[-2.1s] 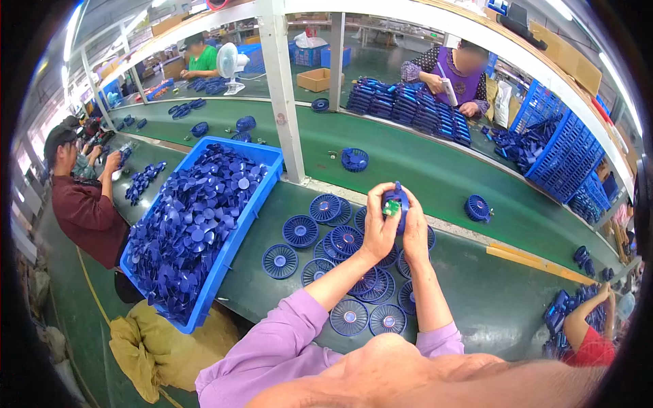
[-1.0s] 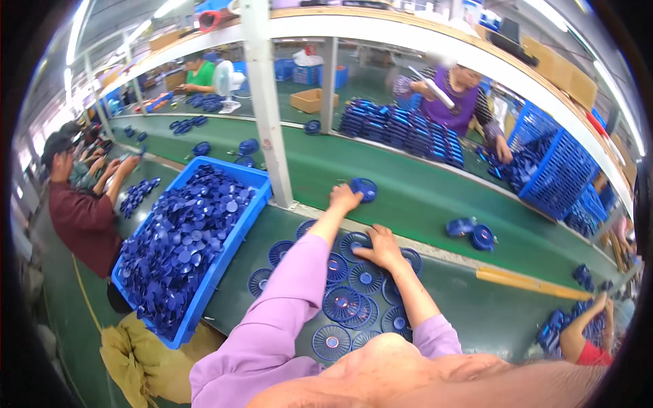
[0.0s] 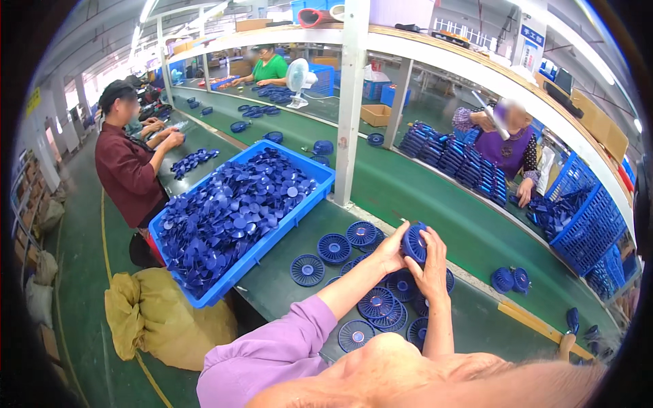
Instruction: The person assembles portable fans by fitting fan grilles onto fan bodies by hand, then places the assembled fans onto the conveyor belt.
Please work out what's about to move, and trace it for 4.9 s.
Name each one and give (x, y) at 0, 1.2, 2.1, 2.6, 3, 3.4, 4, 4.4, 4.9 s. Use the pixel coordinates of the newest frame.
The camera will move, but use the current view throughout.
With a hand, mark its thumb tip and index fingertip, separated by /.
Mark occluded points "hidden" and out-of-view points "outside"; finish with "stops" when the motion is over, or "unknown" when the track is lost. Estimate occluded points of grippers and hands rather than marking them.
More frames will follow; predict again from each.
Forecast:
blue fan body: (412, 243) (418, 240) (493, 259) stops
blue fan body: hidden hidden (351, 178) (354, 178) (373, 195) (395, 216) (416, 251) (413, 251) (418, 231)
round blue fan grille: hidden (440, 274) (436, 278) (439, 271) (421, 267) (425, 262) (416, 253) (415, 255) (422, 239)
left hand: (406, 222)/(423, 227) (423, 248)/(418, 230) (391, 217)/(390, 199) (361, 192)/(366, 178) (364, 188)/(370, 177) (384, 202)/(382, 198) (405, 231)/(420, 236) (409, 232)/(421, 237) (421, 248)/(419, 236)
right hand: (406, 261)/(423, 234) (431, 244)/(422, 233) (430, 284)/(445, 263) (439, 267)/(448, 259) (408, 277)/(420, 258) (412, 270)/(424, 253) (400, 260)/(415, 235) (402, 265)/(419, 235) (433, 247)/(424, 233)

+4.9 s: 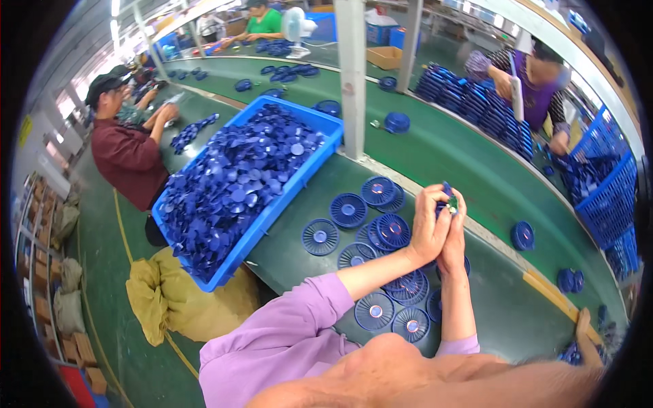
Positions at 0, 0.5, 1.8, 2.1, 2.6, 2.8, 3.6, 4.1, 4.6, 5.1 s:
blue fan body: (446, 202) (500, 217) (550, 256) stops
blue fan body: (396, 122) (396, 122) (394, 154) (394, 158) (404, 169) (443, 195) (458, 200) (447, 194) (504, 217) (504, 217)
round blue fan grille: (448, 202) (496, 218) hidden hidden hidden hidden hidden hidden hidden hidden
round blue fan grille: (377, 191) (377, 191) (377, 191) (374, 193) (441, 177) (450, 203) (443, 195) (440, 191) hidden hidden
left hand: (446, 211)/(444, 197) (446, 192)/(444, 168) (366, 135)/(370, 135) (366, 139)/(377, 137) (382, 144)/(389, 149) (418, 166)/(423, 169) (415, 175)/(428, 175) (426, 186)/(428, 177) (397, 166)/(396, 150) (413, 218)/(414, 203)
right hand: (460, 211)/(449, 192) (496, 214)/(513, 211) (425, 214)/(430, 198) (370, 208)/(371, 176) (426, 188)/(446, 164) (427, 215)/(456, 182) (422, 222)/(446, 179) (432, 194)/(435, 177) (450, 256)/(466, 234) (418, 300)/(435, 272)

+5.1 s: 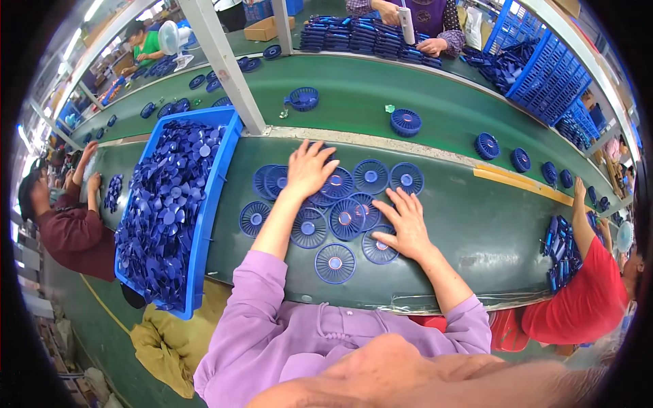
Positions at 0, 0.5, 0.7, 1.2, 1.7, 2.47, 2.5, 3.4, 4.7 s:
blue fan body: (303, 99) (303, 99) (303, 99) (303, 99) (335, 99) (367, 121) (368, 120) (372, 149) (376, 147)
round blue fan grille: (405, 178) (405, 178) (405, 178) (419, 177) (427, 167) (438, 161) (437, 165) (340, 167) (384, 146)
left hand: (335, 163)/(330, 148) (304, 154)/(299, 140) (266, 171)/(255, 157) (276, 158)/(281, 140) (339, 109)/(333, 105) (355, 110)/(349, 108) (355, 109)/(349, 107) (359, 123)/(381, 125) (382, 148)/(364, 124)
right hand: (375, 236)/(377, 203) (388, 217)/(394, 192) (395, 206)/(399, 184) (396, 186)/(404, 163) (399, 184)/(408, 163) (439, 160)/(435, 162) (439, 160)/(434, 160) (373, 158)/(381, 124) (389, 140)/(388, 127)

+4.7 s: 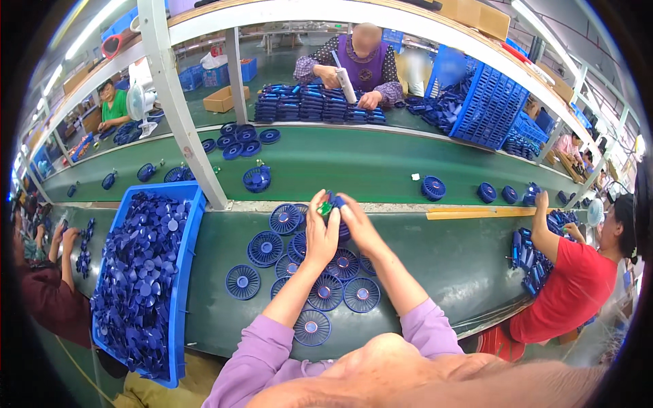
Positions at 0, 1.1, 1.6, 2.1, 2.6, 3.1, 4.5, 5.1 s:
blue fan body: (336, 212) (478, 187) stops
blue fan body: (256, 180) (263, 177) (268, 174) (294, 213) (320, 242) (299, 261) (373, 179) (420, 169)
round blue fan grille: hidden (323, 230) (338, 199) (331, 206) (311, 231) (296, 251) (373, 178) hidden
left hand: (340, 212)/(322, 192) (259, 170)/(252, 161) (255, 174)/(259, 177) (270, 201)/(285, 199) (271, 223)/(292, 214) (270, 240)/(285, 231) (259, 336)/(259, 314) outside/(439, 397)
right hand: (347, 204)/(344, 192) (319, 249)/(315, 218) (333, 196)/(330, 182) (326, 209)/(332, 191) (310, 231)/(313, 206) (294, 275)/(291, 228) (364, 181)/(384, 166) (364, 209)/(372, 197)

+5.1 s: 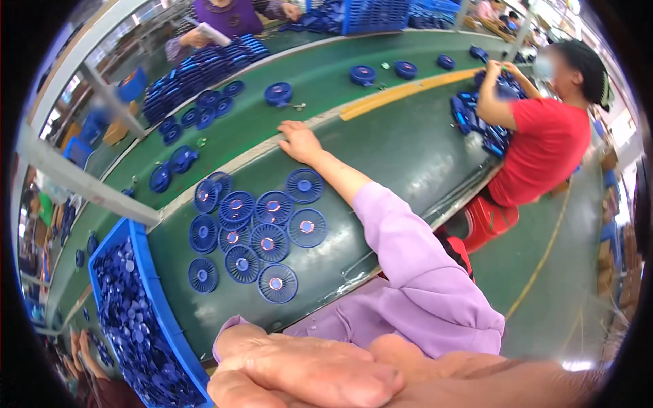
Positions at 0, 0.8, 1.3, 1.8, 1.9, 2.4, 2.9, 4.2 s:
blue fan body: (183, 159) (183, 159) (183, 159) (183, 159) (183, 159) (183, 159) (180, 143) (172, 143)
blue fan body: (160, 177) (160, 177) (160, 177) (160, 177) (160, 177) (191, 168) (185, 163) (184, 162)
bunch of blue fan grilles: (209, 108) (209, 108) (209, 108) (209, 108) (209, 108) (209, 108) (268, 86) (277, 136)
left hand: outside/(261, 405) (492, 375)/(468, 291) (211, 166)/(206, 107) (182, 131)/(160, 123) (147, 134)/(131, 133) (207, 156)/(204, 148) (205, 156)/(201, 152) (204, 156)/(200, 152)
right hand: (278, 143)/(280, 128) (275, 141)/(278, 127) (281, 139)/(281, 125) (292, 150)/(288, 135) (290, 148)/(285, 132) (268, 110)/(267, 91) (265, 92)/(265, 80) (265, 126)/(264, 126)

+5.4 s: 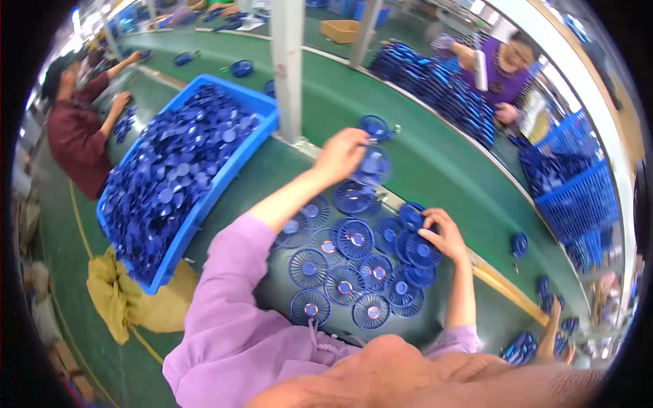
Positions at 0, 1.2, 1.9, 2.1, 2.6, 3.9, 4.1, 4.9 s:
blue fan body: (371, 165) (305, 180) (302, 185) stops
blue fan body: (374, 129) (374, 129) (413, 146) (407, 143) (420, 141) (304, 214) (304, 226) (373, 193)
round blue fan grille: (412, 215) (396, 166) (426, 150) (421, 147) (433, 146) (340, 209) (340, 218) (376, 188)
left hand: (360, 150)/(362, 143) (312, 205)/(315, 198) (319, 209)/(321, 204) (318, 207)/(321, 204) (315, 203)/(317, 198) (321, 192)/(338, 183) (319, 209)/(335, 196) (336, 202)/(336, 180)
right hand: (419, 235)/(426, 226) (414, 167)/(413, 170) (430, 148)/(437, 146) (415, 147)/(432, 143) (425, 148)/(449, 138) (313, 237)/(339, 178) (320, 246)/(344, 190) (366, 194)/(383, 171)

